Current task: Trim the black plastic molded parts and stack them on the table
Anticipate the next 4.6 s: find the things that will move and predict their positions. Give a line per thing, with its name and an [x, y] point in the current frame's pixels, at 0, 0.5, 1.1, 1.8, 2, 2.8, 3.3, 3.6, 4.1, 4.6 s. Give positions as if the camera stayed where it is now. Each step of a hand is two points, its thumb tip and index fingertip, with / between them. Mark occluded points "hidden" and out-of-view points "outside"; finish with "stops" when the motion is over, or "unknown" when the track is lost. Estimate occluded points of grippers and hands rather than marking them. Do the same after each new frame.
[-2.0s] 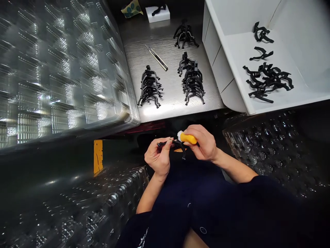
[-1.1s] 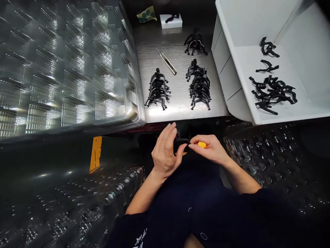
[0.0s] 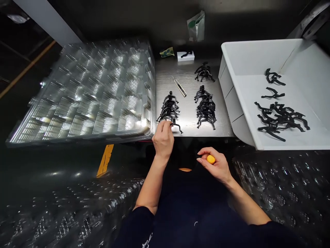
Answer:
yellow-handled trimming tool: [210, 159] [214, 164] [294, 125] [303, 124] [311, 129] [287, 148] [223, 173] [209, 147] [194, 155] [202, 143]
black curved plastic part: [173, 125] [170, 118] [172, 124] [171, 119] [173, 122] [170, 117] stops
black curved plastic part: [271, 132] [271, 132] [271, 132] [271, 132] [276, 132] [247, 125] [191, 149] [182, 159] [181, 158] [188, 161]
left hand: [168, 125]/[172, 123] [165, 120]/[165, 116] [170, 126]/[171, 122] [166, 117]/[170, 114] [165, 122]/[168, 119] [208, 137]/[206, 130] [192, 147]/[193, 145] [181, 154]/[179, 151] [183, 155]/[183, 155] [189, 161]/[191, 158]
right hand: [197, 159]/[198, 156] [201, 162]/[201, 161] [282, 126]/[283, 126] [286, 120]/[287, 121] [288, 122]/[288, 123] [271, 136]/[273, 139] [215, 170]/[205, 165] [208, 150]/[204, 133] [195, 158]/[189, 148] [201, 147]/[198, 136]

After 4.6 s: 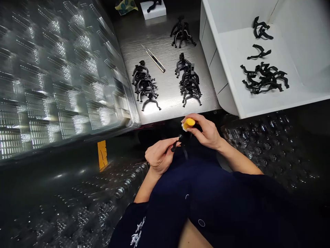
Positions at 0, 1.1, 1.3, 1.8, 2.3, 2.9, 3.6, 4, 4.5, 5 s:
yellow-handled trimming tool: [189, 123] [186, 125] [189, 122] [186, 128] [185, 126] [187, 123] [186, 122] [180, 122] [184, 124] [184, 125]
black curved plastic part: [179, 143] [184, 144] [184, 143] [175, 139] [174, 137] [173, 136] [177, 137] [177, 135] [173, 137] [177, 138]
left hand: [178, 144]/[179, 141] [180, 148]/[190, 144] [180, 148]/[188, 146] [174, 137]/[173, 138] [171, 134]/[168, 136] [168, 130]/[164, 132] [172, 137]/[172, 137] [174, 137]/[175, 137] [166, 133]/[162, 135] [171, 139]/[169, 139]
right hand: [188, 128]/[183, 118] [188, 129]/[181, 125] [189, 127]/[183, 121] [188, 132]/[180, 127] [187, 130]/[181, 125] [185, 131]/[181, 123] [185, 129]/[177, 124] [181, 128]/[173, 124] [184, 131]/[180, 121] [185, 131]/[181, 125]

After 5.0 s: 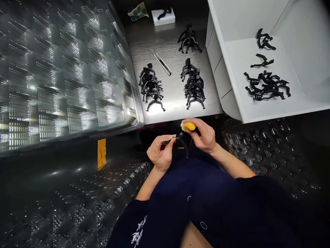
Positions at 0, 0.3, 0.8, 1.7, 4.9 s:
yellow-handled trimming tool: [188, 126] [185, 131] [197, 137] [197, 135] [185, 127]
black curved plastic part: [179, 139] [185, 144] [183, 136] [160, 104] [155, 100]
left hand: [174, 139]/[173, 139] [179, 143]/[184, 143] [183, 138]/[182, 128] [152, 107]/[151, 97] unknown
right hand: [189, 132]/[185, 125] [188, 132]/[182, 127] [184, 141]/[187, 140] [186, 136]/[187, 131] [183, 124]/[183, 119]

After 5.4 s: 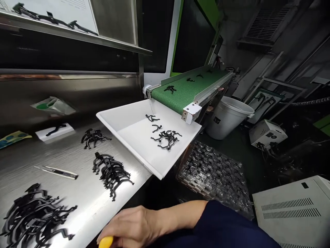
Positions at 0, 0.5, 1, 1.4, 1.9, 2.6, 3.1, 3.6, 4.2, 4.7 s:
yellow-handled trimming tool: [106, 242] [107, 239] [113, 231] [108, 244] [114, 241] outside outside [108, 236] [112, 231] [113, 235]
right hand: [104, 239]/[104, 228] [109, 240]/[105, 232] [113, 243]/[100, 246] [113, 245]/[101, 247] [115, 245]/[103, 242] outside [114, 246]/outside [110, 247]/outside [112, 239]/[108, 229] [113, 244]/[109, 231]

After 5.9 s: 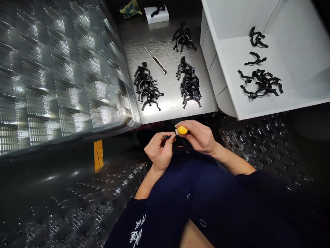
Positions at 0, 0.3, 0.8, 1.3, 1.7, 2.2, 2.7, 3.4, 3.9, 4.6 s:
yellow-handled trimming tool: [181, 130] [181, 129] [182, 131] [185, 122] [181, 129] [181, 132] [182, 120] [192, 132] [189, 131] [197, 134]
black curved plastic part: [174, 138] [179, 139] [180, 143] [169, 139] [168, 137] [166, 137] [176, 139] [170, 135] [168, 134] [154, 105]
left hand: [172, 134]/[172, 135] [175, 140]/[179, 139] [173, 146]/[181, 143] [163, 136]/[159, 137] [163, 131]/[158, 133] [163, 129]/[158, 132] [169, 137]/[169, 136] [174, 142]/[167, 129] [166, 137]/[166, 131] [149, 109]/[150, 104]
right hand: [183, 131]/[176, 124] [183, 130]/[177, 124] [183, 131]/[177, 125] [185, 125]/[182, 116] [182, 133]/[178, 125] [181, 133]/[178, 125] [184, 127]/[179, 122] [179, 139]/[183, 137] [179, 134]/[182, 133] [184, 137]/[185, 135]

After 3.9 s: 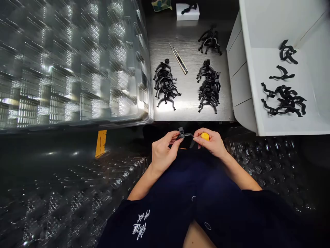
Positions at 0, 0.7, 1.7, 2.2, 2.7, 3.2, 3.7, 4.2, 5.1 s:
yellow-handled trimming tool: [204, 136] [213, 141] [293, 99] [258, 115] [223, 131] [198, 137] [201, 134] [207, 130] [207, 134]
black curved plastic part: [183, 135] [171, 103] [174, 104] stops
black curved plastic part: [269, 91] [269, 91] [285, 78] [212, 139] [193, 134] [189, 140] [195, 145] [193, 144] [188, 143]
left hand: [180, 138]/[181, 132] [165, 106]/[167, 101] [208, 123]/[201, 112] [228, 135]/[211, 128] [193, 126]/[189, 123] [187, 138]/[190, 137] [189, 145]/[197, 145] [187, 141]/[190, 140] [184, 137]/[183, 138]
right hand: [194, 137]/[195, 137] [199, 142]/[199, 140] [280, 92]/[275, 90] [231, 146]/[223, 144] [221, 136]/[214, 115] [198, 137]/[194, 128] [201, 134]/[198, 126] [203, 134]/[201, 127] [202, 138]/[202, 131]

